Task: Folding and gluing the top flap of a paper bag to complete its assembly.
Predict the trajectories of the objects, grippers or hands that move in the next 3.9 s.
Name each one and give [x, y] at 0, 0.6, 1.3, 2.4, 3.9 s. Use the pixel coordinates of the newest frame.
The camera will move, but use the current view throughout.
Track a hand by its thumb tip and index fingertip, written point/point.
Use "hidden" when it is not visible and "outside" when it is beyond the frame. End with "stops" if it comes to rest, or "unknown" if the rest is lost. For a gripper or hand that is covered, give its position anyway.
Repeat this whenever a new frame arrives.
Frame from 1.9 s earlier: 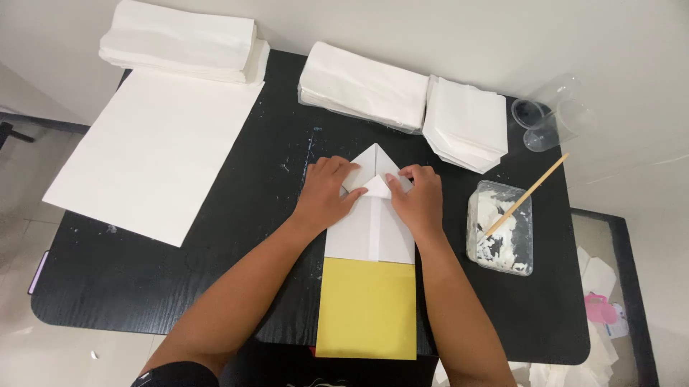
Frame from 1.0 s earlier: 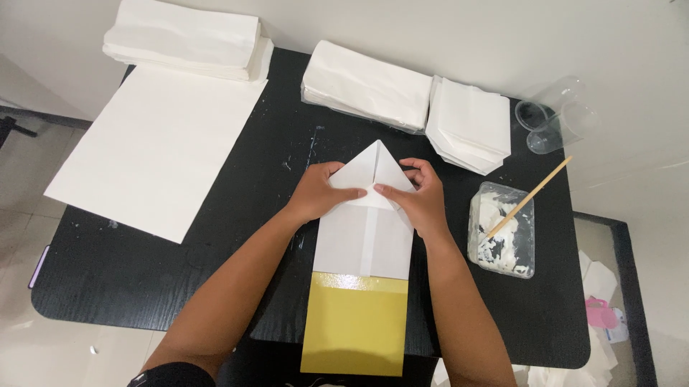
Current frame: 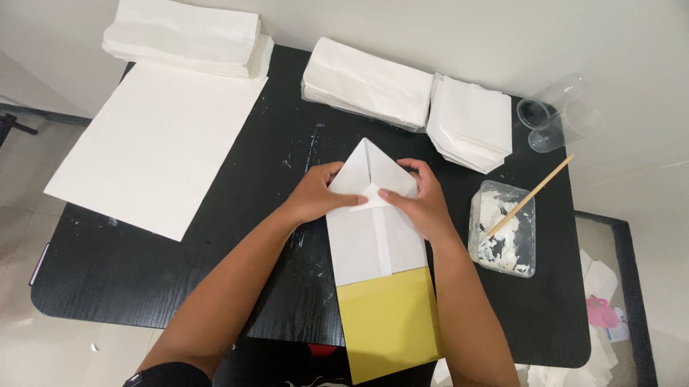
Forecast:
white and yellow paper bag: [380, 261] [363, 274] [370, 271] [363, 280] [374, 275]
left hand: [366, 200]/[360, 175] [360, 183]/[358, 178] [353, 176]/[352, 150] [348, 184]/[355, 176] [370, 206]/[373, 187]
right hand: [377, 194]/[398, 163] [351, 213]/[369, 171] [366, 201]/[386, 159] [354, 210]/[372, 164] [372, 199]/[392, 159]

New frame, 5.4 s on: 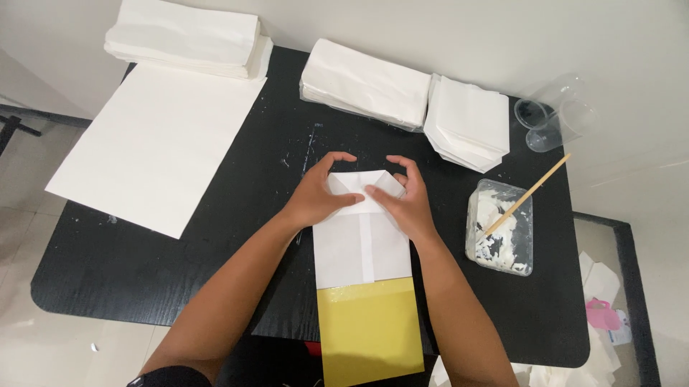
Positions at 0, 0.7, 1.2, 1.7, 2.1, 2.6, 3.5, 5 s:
white and yellow paper bag: [365, 273] [358, 245] [359, 234] [358, 224] stops
wooden-handled glue brush: [523, 199] [523, 199] [523, 199] [523, 199] [523, 199] [523, 199] [523, 199] [521, 184]
left hand: [360, 197]/[353, 157] [367, 159]/[360, 153] [370, 149]/[363, 142] [359, 132]/[352, 133] [370, 145]/[357, 137] [347, 124]/[353, 133] [367, 143]/[355, 136] [360, 169]/[360, 157]
right hand: [368, 188]/[388, 158] [378, 167]/[402, 144] [383, 152]/[408, 134] [374, 136]/[396, 121] [376, 140]/[401, 120] [379, 137]/[401, 120] [387, 135]/[392, 127] [516, 178]/[519, 175]

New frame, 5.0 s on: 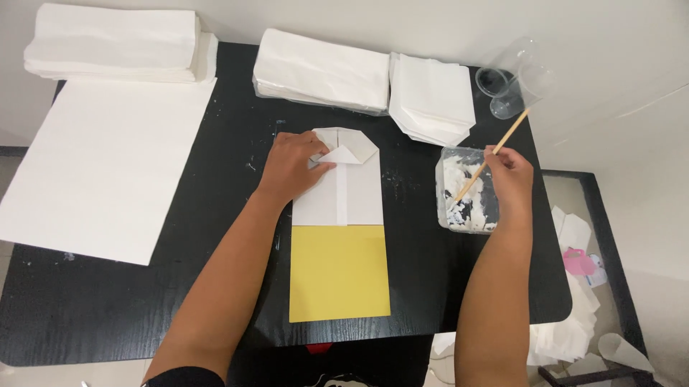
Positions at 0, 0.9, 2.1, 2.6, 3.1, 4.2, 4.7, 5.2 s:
wooden-handled glue brush: [490, 158] [553, 163] [573, 167] [549, 161] [575, 175] [437, 85] [394, 100] [389, 103]
left hand: [329, 166]/[328, 154] [331, 165]/[329, 154] [332, 166]/[329, 155] [331, 166]/[328, 154] [330, 167]/[328, 155] [356, 195]/[352, 170] [360, 199]/[347, 175] [362, 200]/[348, 175]
right hand: [484, 153]/[487, 150] [537, 164]/[541, 156] [541, 163]/[548, 160] [517, 160]/[523, 160] [557, 167]/[563, 161] [411, 86]/[416, 88] [368, 109]/[374, 108] [365, 115]/[370, 113]

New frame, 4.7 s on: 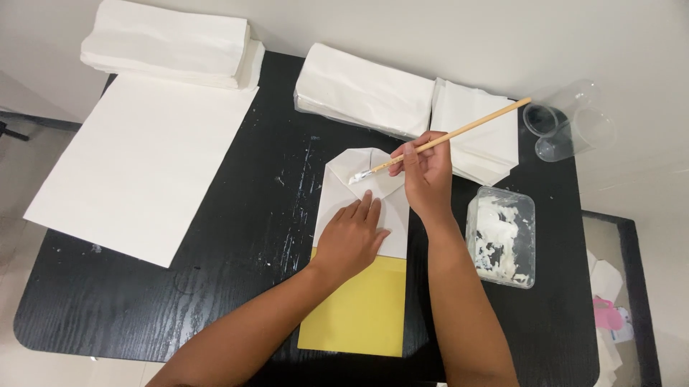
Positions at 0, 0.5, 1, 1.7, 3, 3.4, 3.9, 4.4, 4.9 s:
wooden-handled glue brush: [439, 141] [433, 143] [441, 143] [441, 144] [437, 144] [444, 144] [442, 146] [479, 148] [471, 183]
left hand: [387, 233]/[376, 205] [389, 234]/[378, 205] [390, 237]/[379, 206] [394, 245]/[383, 214] [395, 250]/[387, 216] [395, 250]/[386, 218] [395, 251]/[384, 218] [382, 226]/[380, 208] [340, 207]/[360, 188]
right hand: [409, 144]/[415, 143] [405, 149]/[410, 147] [410, 148]/[415, 145] [410, 151]/[415, 148] [407, 159]/[409, 155] [412, 153]/[414, 149] [413, 151]/[416, 146] [450, 150]/[457, 141] [442, 181]/[445, 171]

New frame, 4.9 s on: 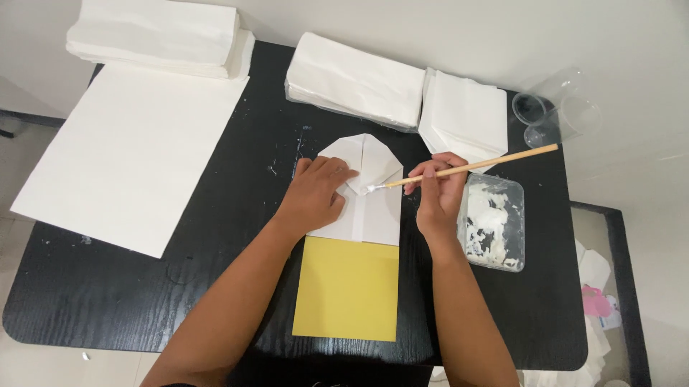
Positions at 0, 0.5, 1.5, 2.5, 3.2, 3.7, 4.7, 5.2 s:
wooden-handled glue brush: [461, 169] [464, 175] [470, 177] [443, 186] [550, 174] [578, 203] [518, 194] [518, 194]
left hand: [333, 196]/[352, 177] [336, 196]/[357, 187] [337, 195]/[356, 187] [334, 193]/[355, 184] [329, 192]/[348, 164] [337, 197]/[352, 169] [343, 193]/[348, 175] [346, 182]/[346, 174]
right hand: [432, 168]/[435, 158] [434, 175]/[436, 163] [437, 176]/[441, 162] [409, 186]/[411, 175] [520, 174]/[544, 143] [559, 200]/[570, 190] [380, 201]/[370, 176] [367, 193]/[365, 175]

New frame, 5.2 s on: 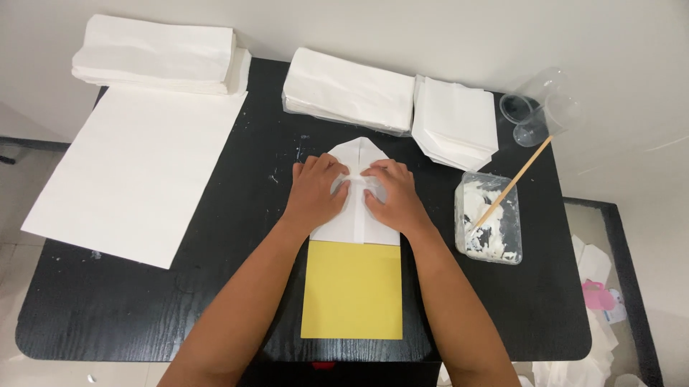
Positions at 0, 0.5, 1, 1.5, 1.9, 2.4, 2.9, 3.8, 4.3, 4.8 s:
left hand: [346, 184]/[346, 177] [348, 183]/[346, 166] [346, 183]/[347, 181] [359, 188]/[357, 168] [347, 193]/[343, 181] [346, 189]/[336, 183] [346, 191]/[338, 182] [348, 189]/[338, 176] [344, 188]/[335, 182] [345, 188]/[337, 183]
right hand: [367, 194]/[363, 177] [369, 185]/[368, 166] [369, 185]/[364, 180] [366, 186]/[360, 171] [372, 190]/[370, 183] [366, 188]/[363, 171] [376, 185]/[378, 185] [369, 190]/[366, 180] [373, 182]/[363, 162] [379, 182]/[381, 187]

